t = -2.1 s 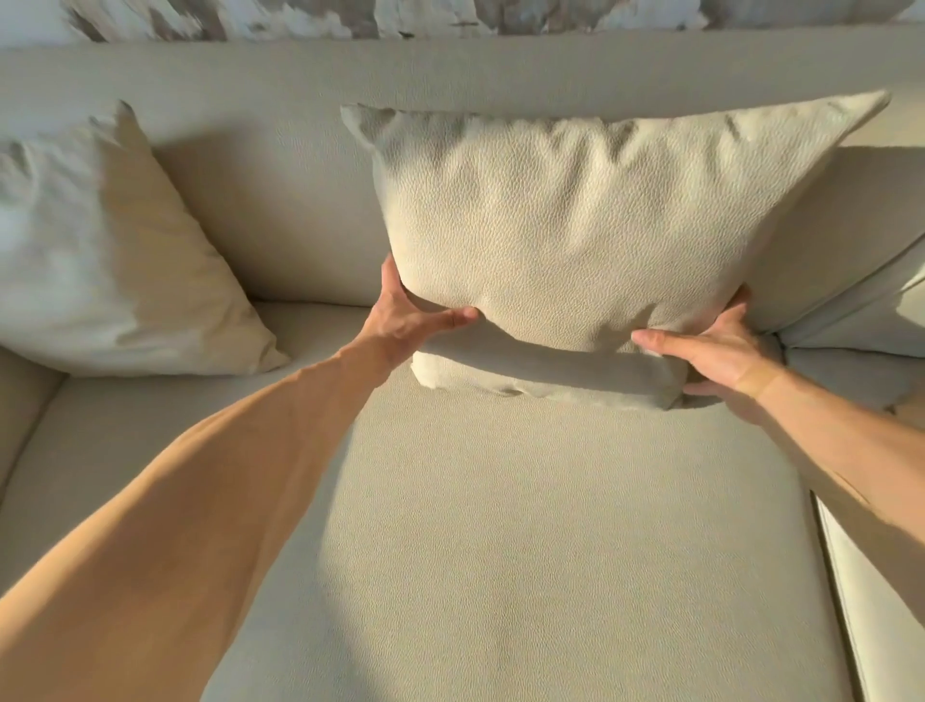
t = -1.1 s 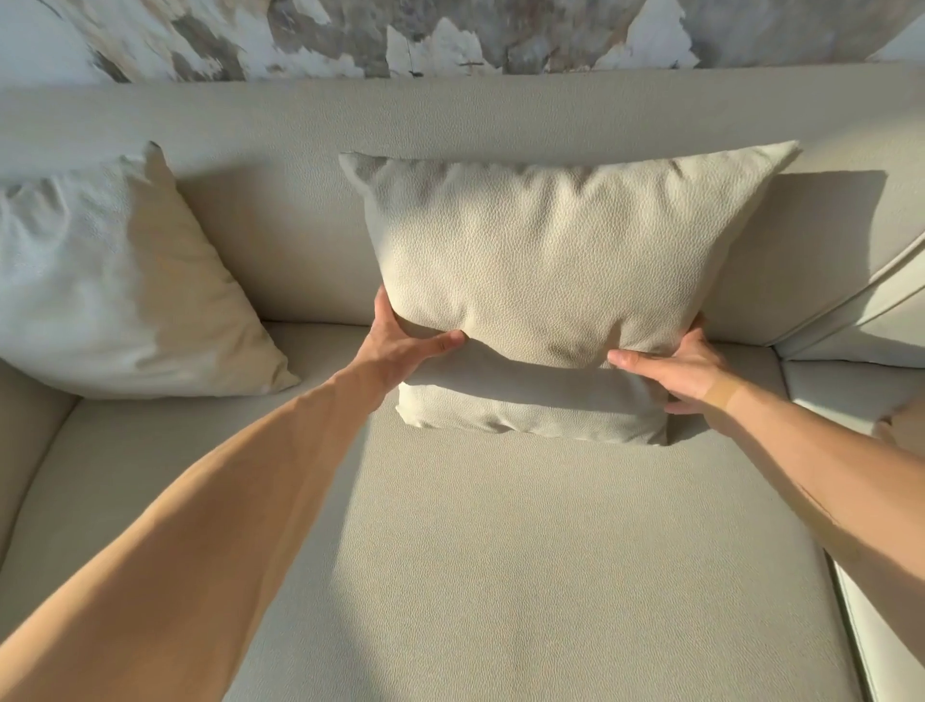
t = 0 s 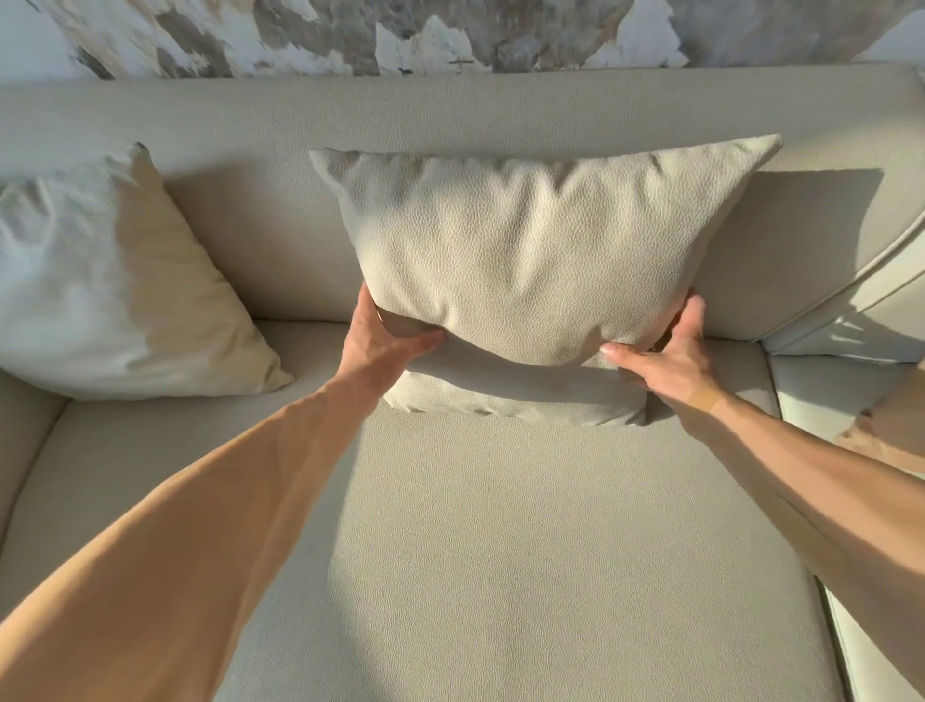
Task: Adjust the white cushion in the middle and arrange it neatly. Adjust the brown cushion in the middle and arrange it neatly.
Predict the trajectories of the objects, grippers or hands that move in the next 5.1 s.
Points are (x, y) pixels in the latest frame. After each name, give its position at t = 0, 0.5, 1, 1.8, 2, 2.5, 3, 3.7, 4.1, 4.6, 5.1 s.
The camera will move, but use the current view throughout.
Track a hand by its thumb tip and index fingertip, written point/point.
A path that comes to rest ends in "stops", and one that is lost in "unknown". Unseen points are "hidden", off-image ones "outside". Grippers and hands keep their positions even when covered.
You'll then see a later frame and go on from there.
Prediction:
brown leather cushion: (893, 423) (893, 423) (893, 423) (893, 423) (893, 423) (893, 423) (893, 423) (893, 423) (893, 423) (893, 423) outside
left hand: (452, 341)/(399, 282) (454, 341)/(398, 280) (447, 330)/(380, 262) unknown
right hand: (601, 349)/(665, 308) (617, 348)/(675, 305) (627, 345)/(689, 291) unknown

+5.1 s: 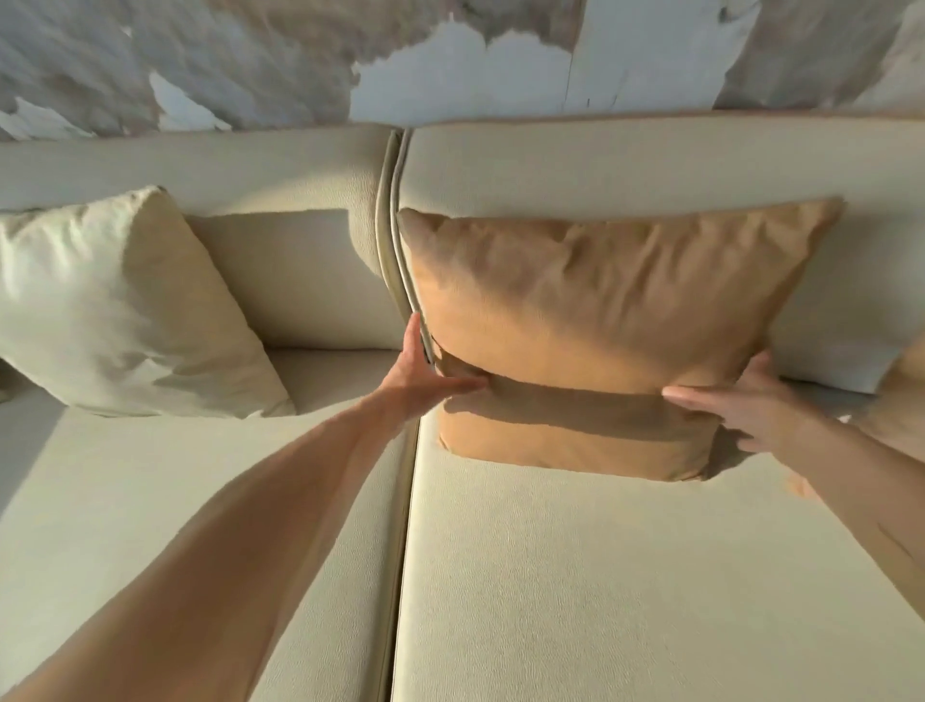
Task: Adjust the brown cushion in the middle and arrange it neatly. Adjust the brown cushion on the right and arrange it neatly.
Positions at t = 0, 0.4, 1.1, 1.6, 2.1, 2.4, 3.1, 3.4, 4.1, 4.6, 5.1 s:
brown leather cushion: (593, 340) (591, 334) (533, 326) (534, 329) (542, 327) (565, 328) (549, 343) stops
left hand: (488, 385)/(423, 310) (487, 374)/(449, 315) (436, 368)/(397, 313) (429, 374)/(398, 326) (444, 375)/(409, 321) (462, 372)/(421, 317) (444, 347)/(373, 284) (404, 321)/(322, 248) outside unknown
right hand: (661, 394)/(735, 345) (651, 394)/(704, 344) (587, 379)/(645, 328) (596, 381)/(660, 333) (613, 372)/(666, 338) (632, 369)/(684, 338) (639, 362)/(734, 304) (642, 359)/(759, 257) unknown

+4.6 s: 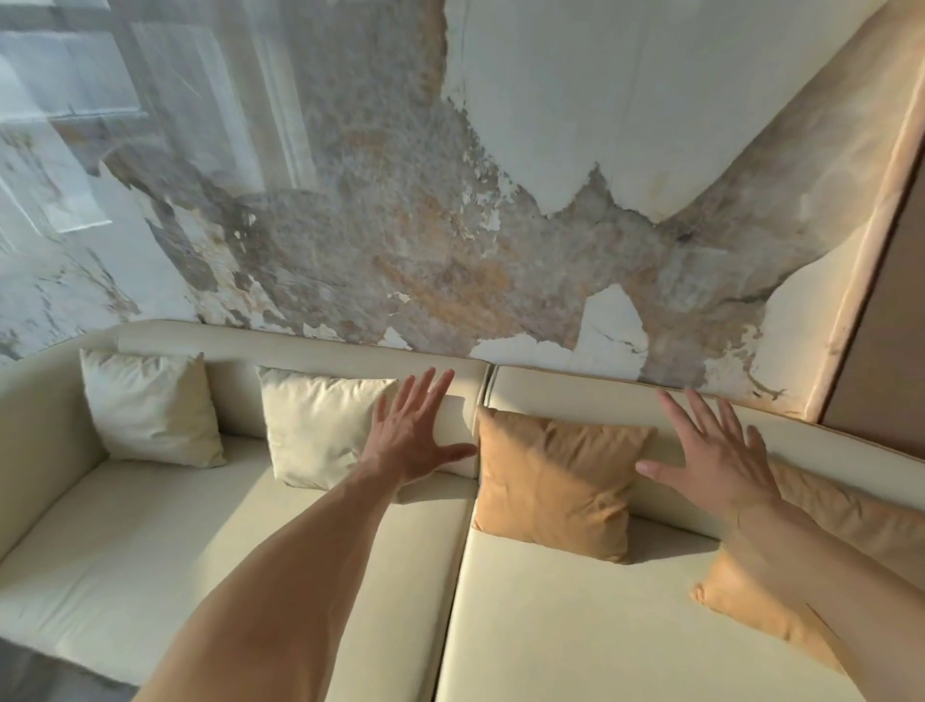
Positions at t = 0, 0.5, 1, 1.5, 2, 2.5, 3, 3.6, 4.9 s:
brown leather cushion: (824, 550) (824, 550) (824, 550) (824, 550) (824, 550) (824, 550) (824, 550) (800, 570) (837, 572)
left hand: (476, 445)/(447, 366) (709, 509)/(653, 404) (830, 510)/(772, 408) (861, 520)/(803, 423) outside/(885, 493) (918, 575)/(835, 489) (812, 543)/(755, 485) (809, 536)/(756, 491) (839, 535)/(786, 493)
right hand: (636, 457)/(663, 387) outside outside outside outside outside outside (907, 564)/outside outside

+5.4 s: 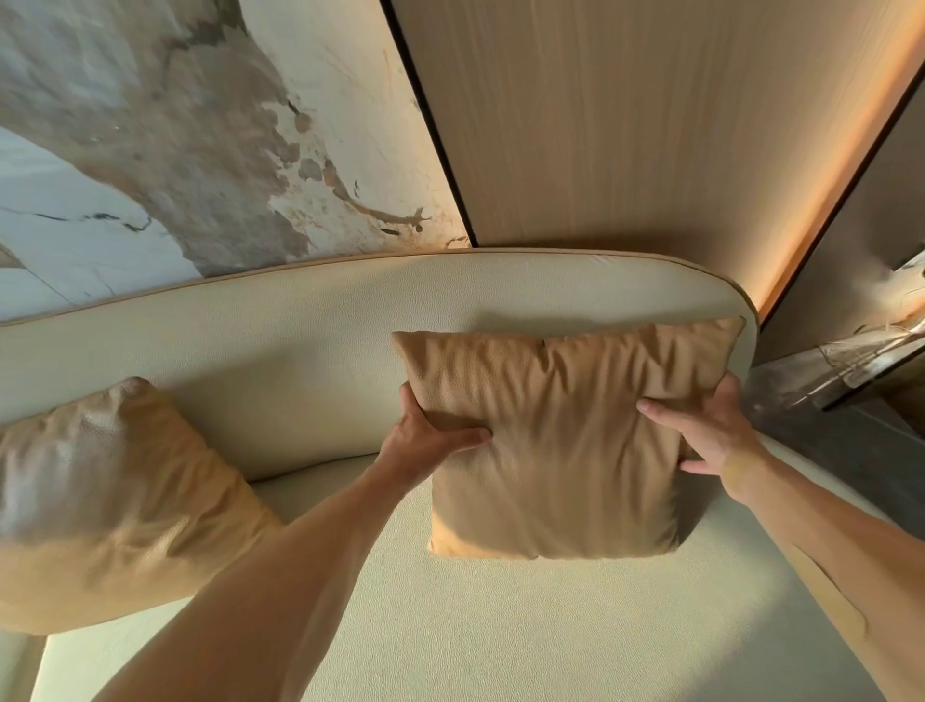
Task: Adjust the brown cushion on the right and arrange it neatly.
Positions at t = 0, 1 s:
left hand: (492, 436)/(433, 389) (484, 430)/(401, 355)
right hand: (639, 402)/(689, 374) (636, 410)/(715, 358)

